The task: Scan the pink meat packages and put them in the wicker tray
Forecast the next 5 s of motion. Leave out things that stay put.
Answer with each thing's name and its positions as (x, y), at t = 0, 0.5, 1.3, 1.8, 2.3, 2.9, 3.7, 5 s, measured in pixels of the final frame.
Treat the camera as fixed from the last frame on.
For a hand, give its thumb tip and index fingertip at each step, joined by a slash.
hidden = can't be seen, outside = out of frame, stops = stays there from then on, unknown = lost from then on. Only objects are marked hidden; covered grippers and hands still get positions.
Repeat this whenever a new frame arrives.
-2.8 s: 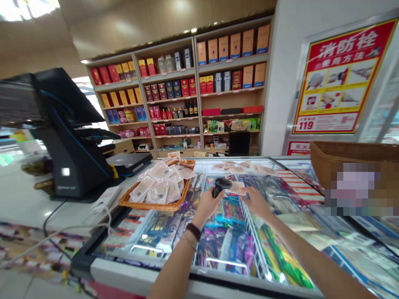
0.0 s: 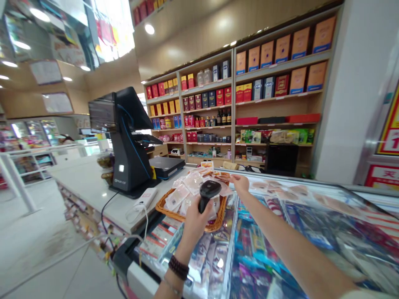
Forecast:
black barcode scanner: (208, 192) (223, 195) (245, 201) (250, 203) (270, 211) (272, 216) (271, 216) (219, 194)
pink meat package: hidden hidden (271, 193) (284, 207) (299, 212) (297, 209) (297, 209) (242, 180)
right hand: (230, 176)/(229, 177) (236, 176)/(235, 173) (271, 197)/(269, 191) (281, 210)/(287, 201) (304, 217)/(306, 218) (304, 214)/(310, 218) (306, 218)/(312, 218) (249, 177)/(254, 176)

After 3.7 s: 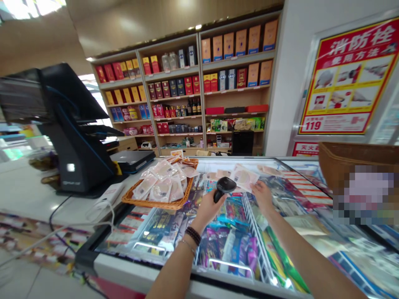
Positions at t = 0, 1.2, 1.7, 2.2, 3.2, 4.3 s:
black barcode scanner: (224, 186) (184, 176) (157, 180) (181, 171) hidden (227, 182)
pink meat package: (244, 178) (206, 162) (182, 163) hidden hidden hidden
pink meat package: hidden hidden (234, 180) (234, 180) (255, 181) (246, 178)
left hand: (226, 195)/(222, 198) (186, 184)/(184, 185) (158, 187)/(157, 190) (183, 179)/(181, 183) unknown
right hand: (248, 183)/(253, 182) (211, 159)/(214, 158) (181, 161)/(186, 163) (234, 173)/(239, 172) (250, 179)/(256, 182) (248, 182)/(249, 183)

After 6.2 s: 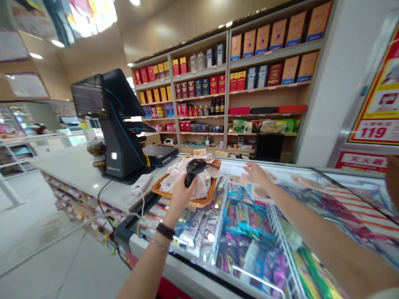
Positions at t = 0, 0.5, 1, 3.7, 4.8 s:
black barcode scanner: (195, 169) (248, 182) (258, 193) (185, 170) (240, 186)
pink meat package: (248, 179) (268, 198) (288, 193) (206, 159) hidden
left hand: (197, 177)/(194, 182) (252, 190)/(246, 196) (262, 202)/(255, 205) (187, 177)/(185, 181) (244, 193)/(240, 199)
right hand: (243, 167)/(243, 166) (267, 202)/(272, 189) (288, 191)/(290, 197) (216, 154)/(215, 153) (254, 188)/(250, 186)

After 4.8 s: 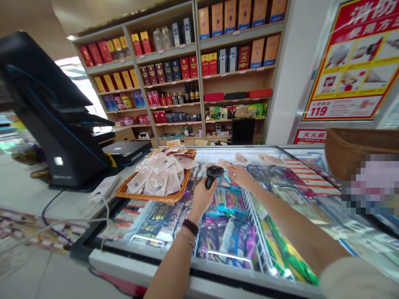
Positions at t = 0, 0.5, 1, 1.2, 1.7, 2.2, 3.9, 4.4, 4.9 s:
black barcode scanner: (213, 174) (214, 174) (219, 176) (224, 179) (227, 180) (227, 180) (191, 165) (220, 177) (219, 176)
pink meat package: (224, 164) (233, 170) (234, 168) (239, 166) (240, 166) (240, 166) (166, 182) stops
pink meat package: hidden hidden (211, 169) (211, 169) (211, 169) (211, 169) (211, 169) (240, 179) (240, 175)
left hand: (217, 180)/(213, 186) (217, 182)/(214, 185) (222, 184)/(218, 188) (226, 187)/(222, 190) (228, 189)/(222, 193) (228, 189)/(223, 192) (195, 171)/(192, 179) (224, 182)/(219, 188) (222, 183)/(217, 190)
right hand: (228, 173)/(225, 172) (227, 172)/(238, 168) (235, 167)/(239, 166) (239, 170)/(243, 168) (241, 169)/(246, 169) (241, 169)/(246, 169) (211, 176)/(208, 172) (235, 181)/(242, 174) (239, 173)/(246, 174)

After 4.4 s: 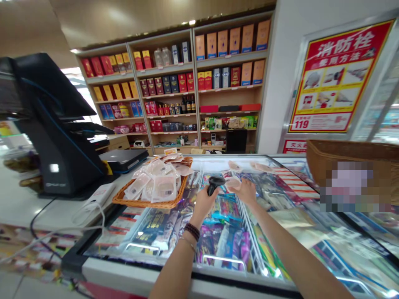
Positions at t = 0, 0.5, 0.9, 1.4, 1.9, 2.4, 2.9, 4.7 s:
black barcode scanner: (215, 183) (214, 181) (214, 182) (215, 183) (193, 169) (131, 173) (136, 177) hidden
pink meat package: (233, 184) (233, 180) (233, 179) (234, 180) (198, 175) (163, 171) (160, 178) hidden
left hand: (219, 187)/(214, 193) (217, 188)/(212, 195) (218, 188)/(212, 197) (218, 188)/(213, 196) (197, 175)/(193, 183) (138, 176)/(135, 189) (142, 180)/(139, 193) unknown
right hand: (230, 187)/(235, 181) (233, 180)/(239, 181) stops

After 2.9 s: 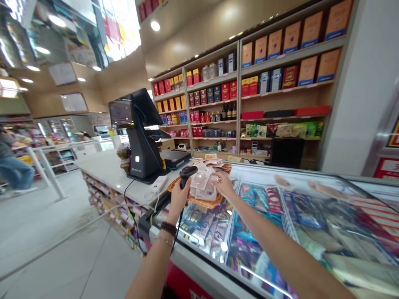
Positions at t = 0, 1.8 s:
right hand: (212, 181)/(210, 175) (283, 190)/(289, 193)

